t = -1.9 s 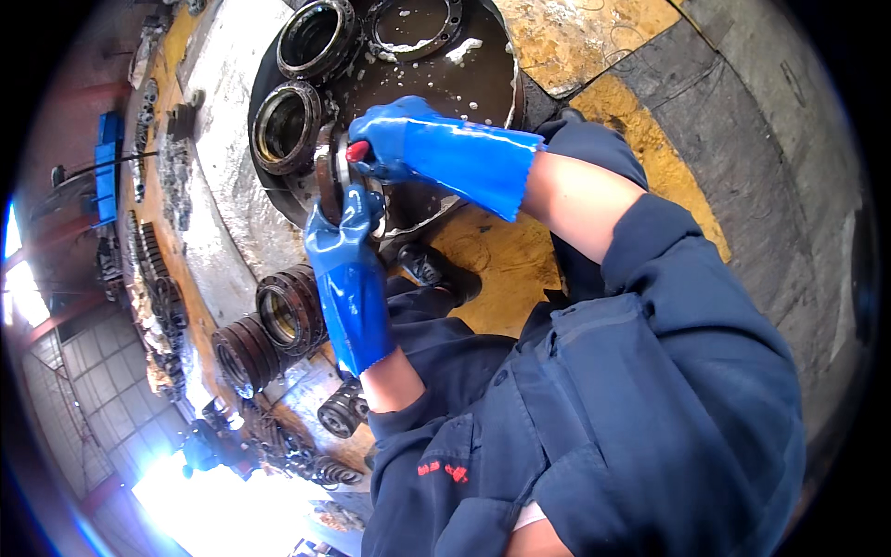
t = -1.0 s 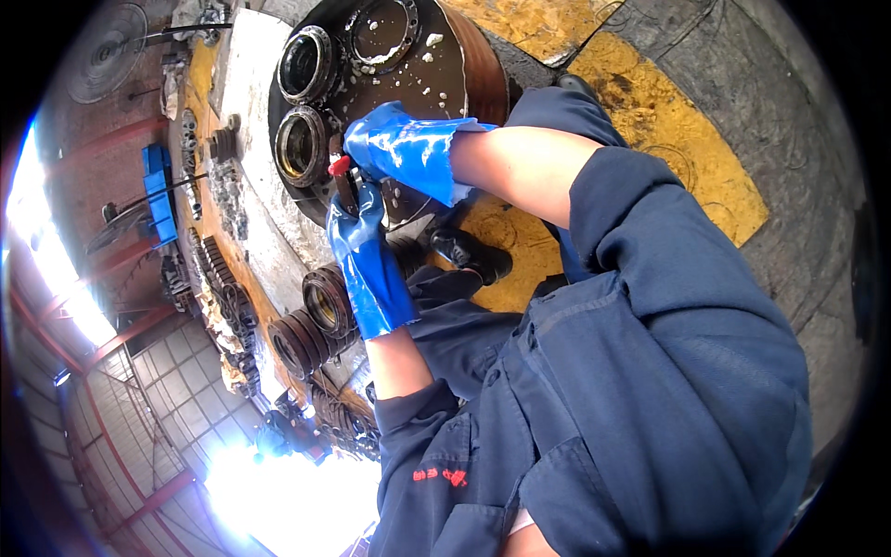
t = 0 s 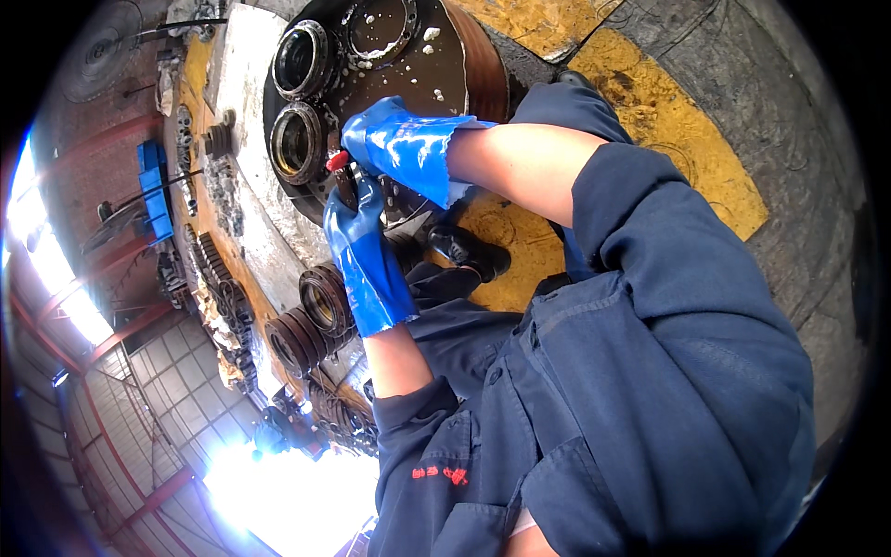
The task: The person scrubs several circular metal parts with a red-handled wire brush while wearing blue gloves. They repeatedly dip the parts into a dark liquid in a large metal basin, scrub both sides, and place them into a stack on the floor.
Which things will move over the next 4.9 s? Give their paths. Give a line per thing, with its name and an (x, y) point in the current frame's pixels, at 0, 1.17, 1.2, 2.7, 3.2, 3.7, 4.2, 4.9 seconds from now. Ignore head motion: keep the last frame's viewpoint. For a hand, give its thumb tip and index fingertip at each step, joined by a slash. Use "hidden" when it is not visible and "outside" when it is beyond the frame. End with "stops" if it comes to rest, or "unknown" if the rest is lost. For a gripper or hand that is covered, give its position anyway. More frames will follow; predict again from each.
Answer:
red-handled wire brush: (341, 160) (405, 97) (404, 95) (404, 96) (403, 94) (403, 95) (402, 96) (400, 112)
dark metal flange ring: (341, 174) (370, 168) (369, 166) (375, 161) (374, 160) (375, 159) (376, 158) (372, 166)
left hand: (362, 176)/(365, 181) (395, 153)/(387, 152) (395, 151)/(390, 151) (398, 147)/(389, 153) (399, 145)/(387, 150) (400, 144)/(389, 150) (399, 145)/(389, 150) (393, 156)/(385, 156)
right hand: (374, 166)/(365, 152) (397, 116)/(394, 106) (398, 114)/(395, 104) (396, 116)/(401, 103) (396, 115)/(402, 105) (396, 114)/(402, 103) (399, 116)/(396, 108) (397, 126)/(398, 115)

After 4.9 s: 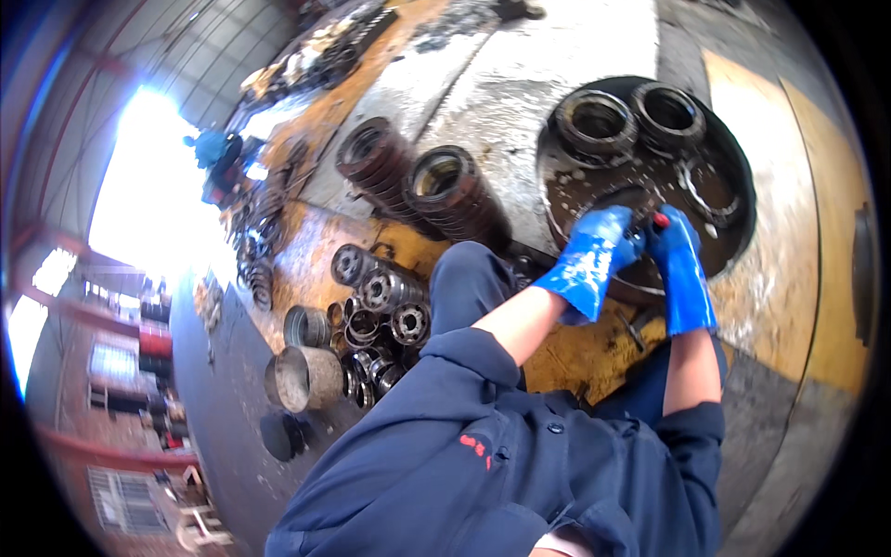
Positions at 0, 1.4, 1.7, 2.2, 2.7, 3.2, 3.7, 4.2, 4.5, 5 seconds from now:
red-handled wire brush: (657, 223) (643, 205) (646, 208) (643, 220) (645, 228) (639, 231) (635, 230) (636, 228) (636, 226) (717, 206)
dark metal flange ring: (621, 216) (599, 192) (492, 129) (430, 150) (444, 176) (439, 169) (438, 169) (444, 167) stops
left hand: (638, 236)/(630, 224) (592, 170)/(591, 180) (480, 110)/(480, 121) (434, 156)/(423, 155) (461, 198)/(452, 177) (459, 201)/(454, 187) (456, 201)/(451, 188) (461, 198)/(458, 185) (461, 196)/(457, 187) (464, 172)/(453, 150)
right hand: (645, 223)/(653, 221) (634, 205)/(630, 203) (635, 202)/(637, 200) (634, 211)/(636, 203) (634, 216)/(638, 207) (627, 221)/(632, 211) (625, 221)/(629, 210) (625, 221)/(629, 211) (626, 218)/(630, 208) (712, 203)/(708, 208)

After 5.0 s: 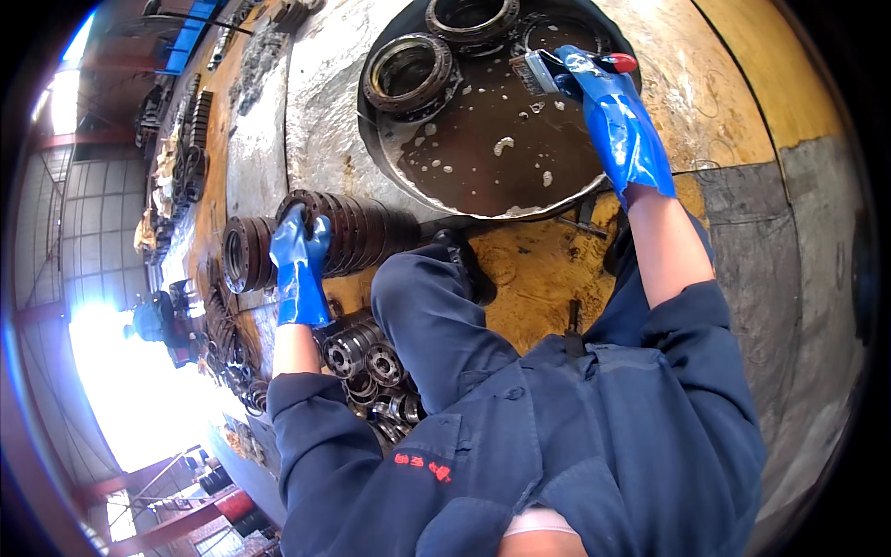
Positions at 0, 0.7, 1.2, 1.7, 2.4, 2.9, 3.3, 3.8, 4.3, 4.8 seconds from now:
red-handled wire brush: (574, 67) (568, 87) (571, 90) (563, 86) (535, 100) (534, 101) (451, 131) (501, 95) (507, 84) (466, 205)
dark metal flange ring: (406, 72) (406, 72) (403, 80) (407, 83) (438, 151) (450, 143) (451, 134) (436, 141) (437, 149) (430, 151)
left hand: (322, 219)/(302, 206) (435, 123)/(444, 129) (386, 104)/(397, 101) (385, 111)/(396, 106) (402, 147)/(392, 147) (427, 146)/(401, 140) (440, 166)/(438, 151) (429, 151)/(416, 147) (411, 136)/(414, 138) (401, 146)/(401, 140)
right hand: (566, 67)/(565, 75) (575, 73)/(578, 75) (569, 76)/(575, 77) (562, 77)/(574, 79) (524, 109)/(533, 105) (519, 100)/(521, 106) (436, 137)/(433, 143) (485, 101)/(492, 114) (486, 102)/(489, 110) (448, 204)/(444, 193)

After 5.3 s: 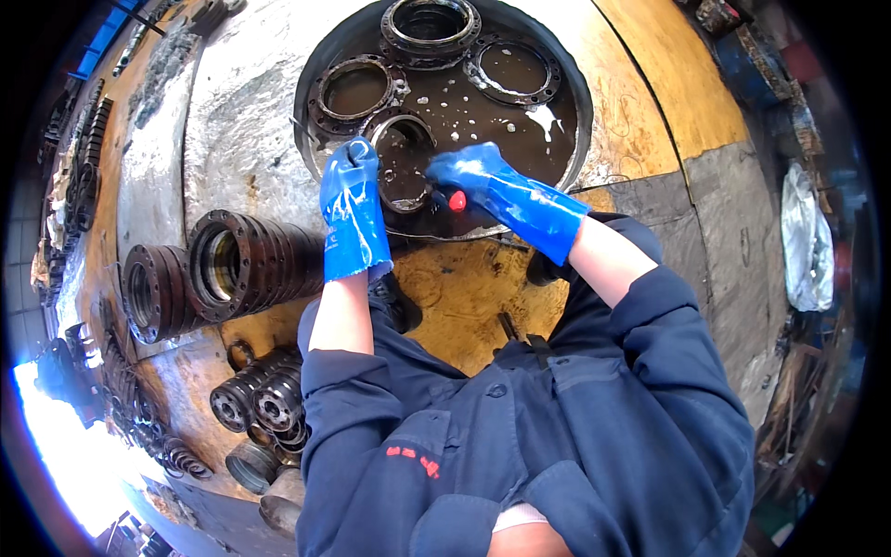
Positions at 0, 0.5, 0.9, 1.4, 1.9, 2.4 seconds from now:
red-handled wire brush: (448, 192) (429, 161) (441, 148) (416, 181) (420, 184) (413, 181)
right hand: (446, 194)/(443, 186) (416, 172)/(429, 169) (421, 151)/(401, 161) (411, 196)/(415, 188) (409, 184)/(397, 170) (404, 194)/(419, 190)

